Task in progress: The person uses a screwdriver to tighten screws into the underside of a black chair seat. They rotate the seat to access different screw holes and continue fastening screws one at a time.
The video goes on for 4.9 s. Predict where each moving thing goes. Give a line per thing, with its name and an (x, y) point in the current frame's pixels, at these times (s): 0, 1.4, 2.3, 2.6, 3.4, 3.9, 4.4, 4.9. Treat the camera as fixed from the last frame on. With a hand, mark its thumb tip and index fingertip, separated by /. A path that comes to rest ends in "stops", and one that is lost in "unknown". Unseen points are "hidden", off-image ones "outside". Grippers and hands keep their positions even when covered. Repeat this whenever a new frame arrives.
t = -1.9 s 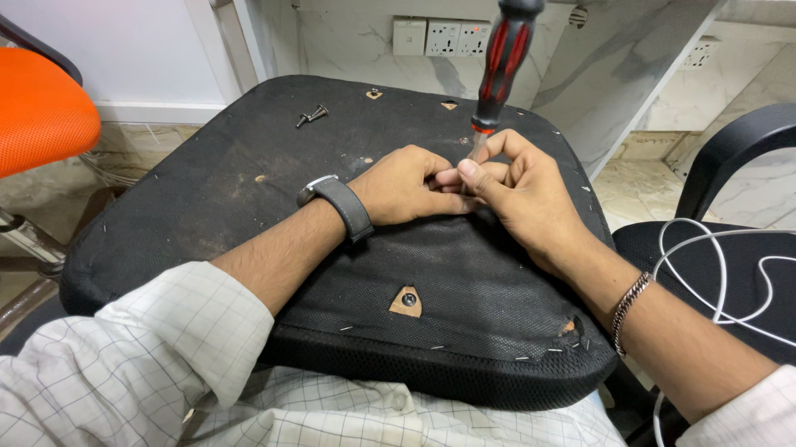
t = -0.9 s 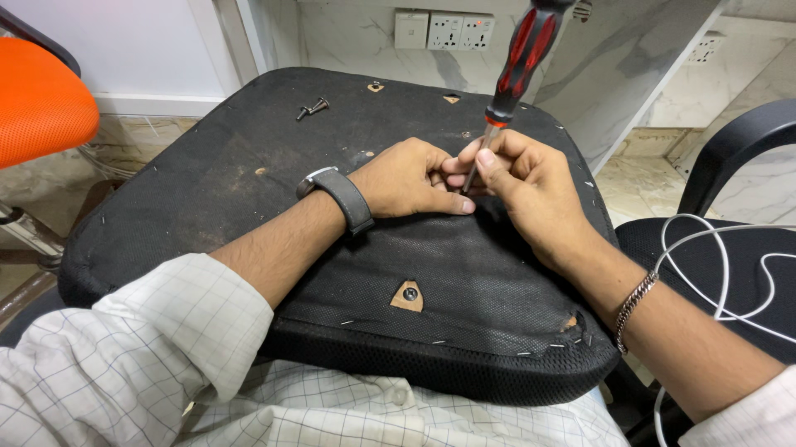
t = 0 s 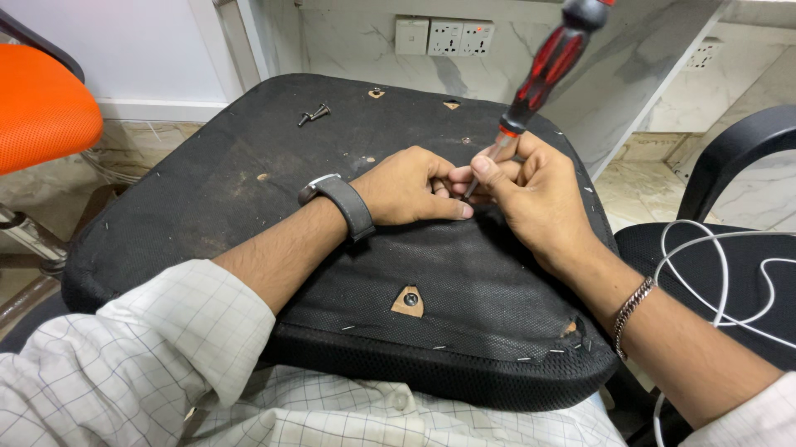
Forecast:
red and black screwdriver: (525, 106) (499, 95) (503, 96) (496, 98) (518, 102) (507, 98) (517, 104) (528, 104)
right hand: (481, 158)/(478, 162) (481, 157)/(463, 163) (481, 159)/(469, 166) (477, 162)/(462, 167) (477, 162)/(481, 159) (481, 159)/(471, 168) (476, 160)/(466, 166) (479, 160)/(484, 165)

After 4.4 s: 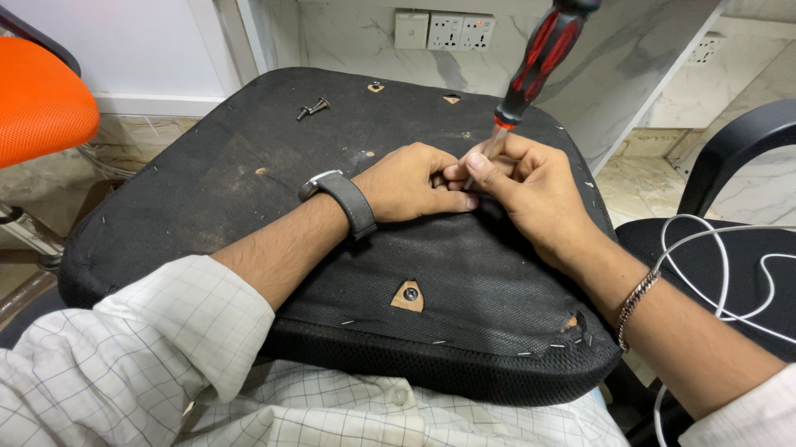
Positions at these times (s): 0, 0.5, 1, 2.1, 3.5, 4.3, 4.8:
red and black screwdriver: (516, 99) (527, 99) (525, 101) (522, 96) (546, 108) (579, 109) (573, 102)
left hand: (473, 206)/(447, 202) (472, 208)/(449, 201) (469, 210)/(448, 203) (470, 212)/(451, 202) (470, 213)/(455, 202) (489, 203)/(450, 206) (473, 216)/(442, 201)
right hand: (474, 156)/(465, 163) (477, 156)/(483, 161) (477, 157)/(487, 165) (481, 151)/(486, 163) (485, 153)/(497, 149) (517, 125)/(521, 129) (524, 124)/(523, 131)

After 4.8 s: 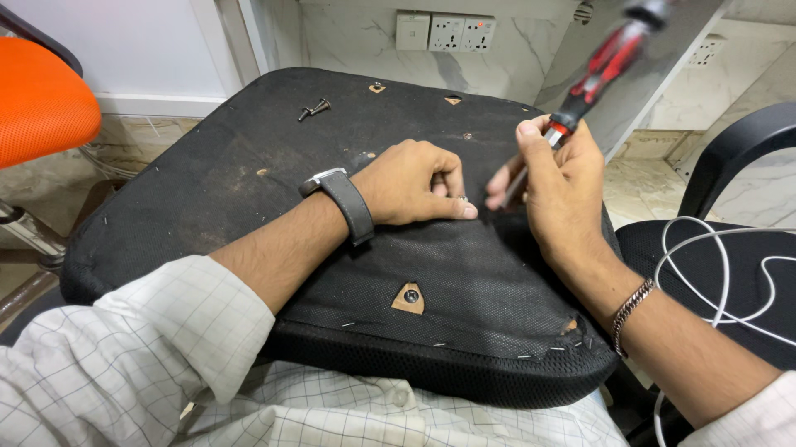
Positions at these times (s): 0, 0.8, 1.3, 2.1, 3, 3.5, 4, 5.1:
red and black screwdriver: (576, 104) (506, 127) (563, 116) (564, 111) (560, 116) (558, 116) (563, 112) (572, 104)
left hand: (475, 219)/(444, 203) (460, 214)/(460, 206) (466, 213)/(458, 200) (487, 215)/(438, 209) (472, 209)/(453, 204) (469, 211)/(457, 198) (486, 207)/(455, 203) (481, 215)/(431, 203)
right hand: (526, 126)/(525, 134) (489, 158)/(497, 160) (538, 122)/(529, 163) (540, 118)/(528, 152) (537, 119)/(526, 155) (535, 120)/(527, 156) (538, 118)/(529, 156) (541, 118)/(532, 145)

